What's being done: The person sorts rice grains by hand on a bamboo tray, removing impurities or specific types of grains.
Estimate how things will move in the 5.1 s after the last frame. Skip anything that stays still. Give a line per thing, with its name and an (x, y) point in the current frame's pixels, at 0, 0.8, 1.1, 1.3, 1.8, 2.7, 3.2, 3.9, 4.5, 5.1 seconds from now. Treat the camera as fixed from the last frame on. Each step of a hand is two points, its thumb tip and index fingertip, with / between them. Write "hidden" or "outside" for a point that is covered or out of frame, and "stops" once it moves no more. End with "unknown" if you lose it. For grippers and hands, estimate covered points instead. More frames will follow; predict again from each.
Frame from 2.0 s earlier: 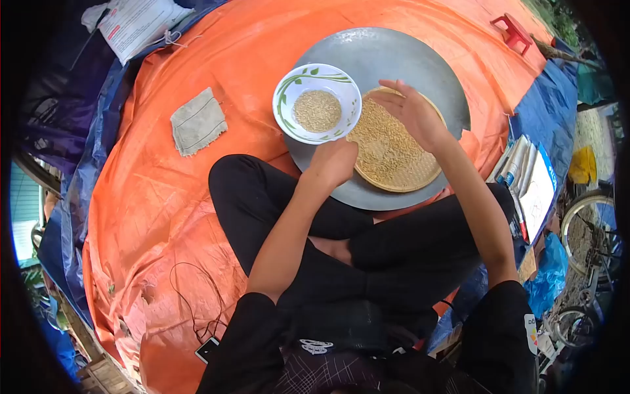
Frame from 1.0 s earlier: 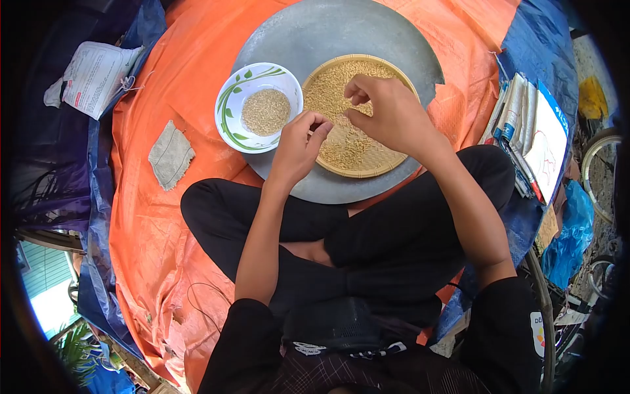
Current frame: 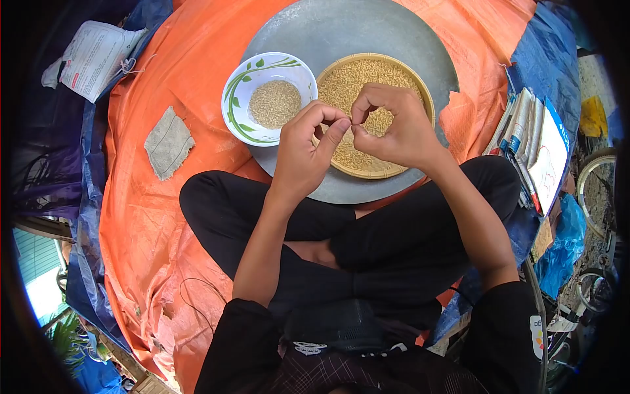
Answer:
left hand: (348, 122)/(343, 123) (347, 126)/(343, 123) (346, 126)/(342, 122) (346, 126)/(341, 124) (346, 125)/(344, 126) (336, 123)/(339, 123) (338, 126)/(335, 126) (353, 148)/(354, 144) (321, 176)/(316, 172) (348, 148)/(345, 144)
right hand: (356, 130)/(362, 121) (357, 129)/(363, 121) (356, 127)/(362, 121) (355, 126)/(361, 121) (353, 125)/(362, 122) (352, 128)/(347, 117) (350, 127)/(347, 120) (375, 100)/(319, 101) (371, 65)/(317, 71) (378, 81)/(366, 68)

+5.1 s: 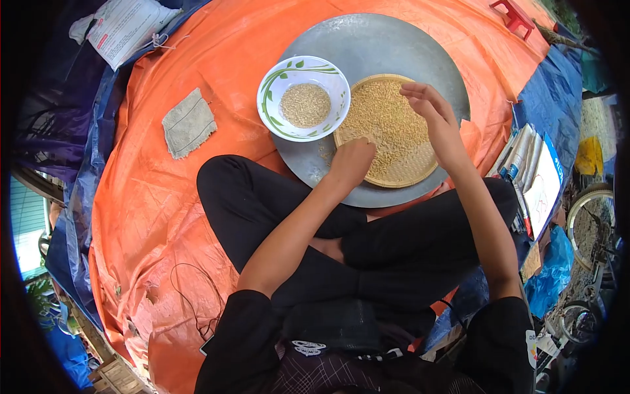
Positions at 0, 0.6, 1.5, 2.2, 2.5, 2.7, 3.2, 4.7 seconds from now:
rice grain: hidden hidden hidden (386, 125) (386, 130) (390, 131) (388, 142) (381, 149)
left hand: (367, 156)/(365, 153) (383, 162)/(382, 156) (386, 149)/(385, 143) (385, 125)/(385, 126) (379, 131)/(377, 124) (376, 129)/(374, 114) (383, 141)/(380, 121) (375, 151)/(368, 127)
right hand: (412, 98)/(402, 87) (432, 102)/(429, 87) (421, 108)/(422, 96) (413, 115)/(412, 106) (394, 135)/(393, 127) (393, 136)/(394, 125) (391, 145)/(393, 127) (384, 153)/(383, 136)

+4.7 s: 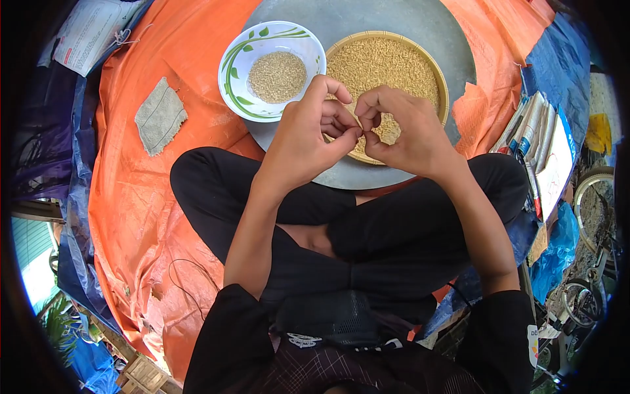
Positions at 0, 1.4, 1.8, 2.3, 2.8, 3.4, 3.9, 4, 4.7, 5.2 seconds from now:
rice grain: (363, 130) (360, 128) (366, 114) (365, 115) (366, 117) (366, 119) (360, 134) (359, 138) (361, 125) hidden
left hand: (357, 132)/(344, 102) (354, 129)/(344, 104) (358, 122)/(355, 104) (358, 120)/(355, 100) (351, 124)/(363, 105) (358, 123)/(355, 97) (356, 135)/(341, 97) (354, 141)/(343, 102) (352, 127)/(337, 92) (361, 131)/(347, 102)
right hand: (367, 133)/(364, 114) (359, 131)/(363, 110) (365, 121)/(369, 95) (366, 119)/(370, 91) (364, 121)/(367, 96) (366, 123)/(367, 102) (365, 139)/(358, 124) (365, 142)/(358, 129) (366, 131)/(359, 108) (380, 97)/(343, 96)

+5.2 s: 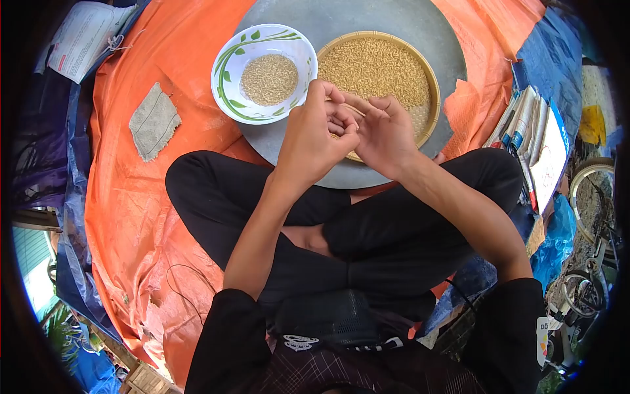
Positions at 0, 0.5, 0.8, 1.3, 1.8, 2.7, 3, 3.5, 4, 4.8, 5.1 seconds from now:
left hand: (353, 130)/(339, 101) (363, 131)/(356, 101) (310, 146)/(312, 126) (351, 127)/(347, 121) (361, 139)/(355, 136) (354, 124)/(353, 115) (369, 132)/(371, 123) (372, 124)/(367, 119) (361, 98)/(358, 104) (362, 107)/(355, 105) (359, 107)/(352, 105)
right hand: (371, 96)/(334, 96) (380, 89)/(329, 91) (392, 40)/(335, 42) (401, 31)/(376, 24) (377, 63)/(371, 61) (383, 70)/(376, 66) (384, 69)/(377, 66) (384, 70)/(380, 67) (378, 98)/(377, 71) (368, 110)/(373, 82) (365, 110)/(372, 85)

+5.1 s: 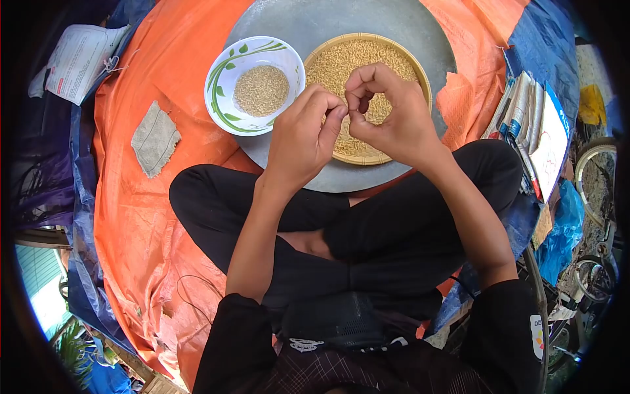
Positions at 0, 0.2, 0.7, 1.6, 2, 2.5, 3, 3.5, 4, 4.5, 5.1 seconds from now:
rice grain: (348, 108) (346, 109) (343, 116) (335, 128) (338, 129) (342, 130) hidden hidden hidden hidden hidden
left hand: (343, 111)/(336, 110) (344, 111)/(335, 110) (339, 114)/(340, 127) (334, 126)/(334, 145) (336, 119)/(334, 146) (334, 124)/(335, 144) (337, 134)/(332, 145) (293, 135)/(287, 140) (282, 147)/(266, 149) (315, 155)/(305, 154) (340, 125)/(336, 119)
right hand: (348, 114)/(351, 88) (348, 114)/(351, 89) (343, 121)/(343, 97) (342, 140)/(329, 120) (346, 141)/(328, 126) (344, 133)/(337, 104) (346, 109)/(318, 115) (349, 91)/(302, 105) (320, 145)/(314, 133) (289, 69)/(292, 54) (344, 156)/(330, 147)

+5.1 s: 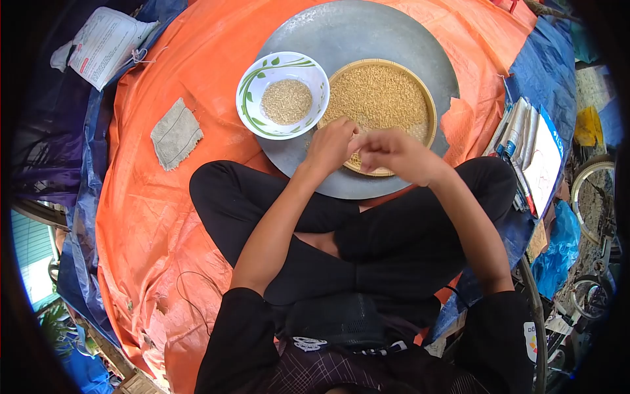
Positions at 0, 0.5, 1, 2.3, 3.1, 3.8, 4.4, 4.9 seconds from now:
left hand: (356, 139)/(353, 133) (361, 140)/(359, 136) (364, 142)/(363, 136) (371, 116)/(369, 123) (371, 131)/(369, 124) (338, 122)/(335, 121) (321, 152)/(308, 152) (345, 129)/(342, 129)
right hand: (361, 162)/(350, 153) (351, 211)/(341, 194) (356, 206)/(345, 192) (374, 127)/(382, 100) (374, 128)/(386, 104) (377, 138)/(376, 130) (371, 139)/(372, 136) (351, 130)/(354, 137)

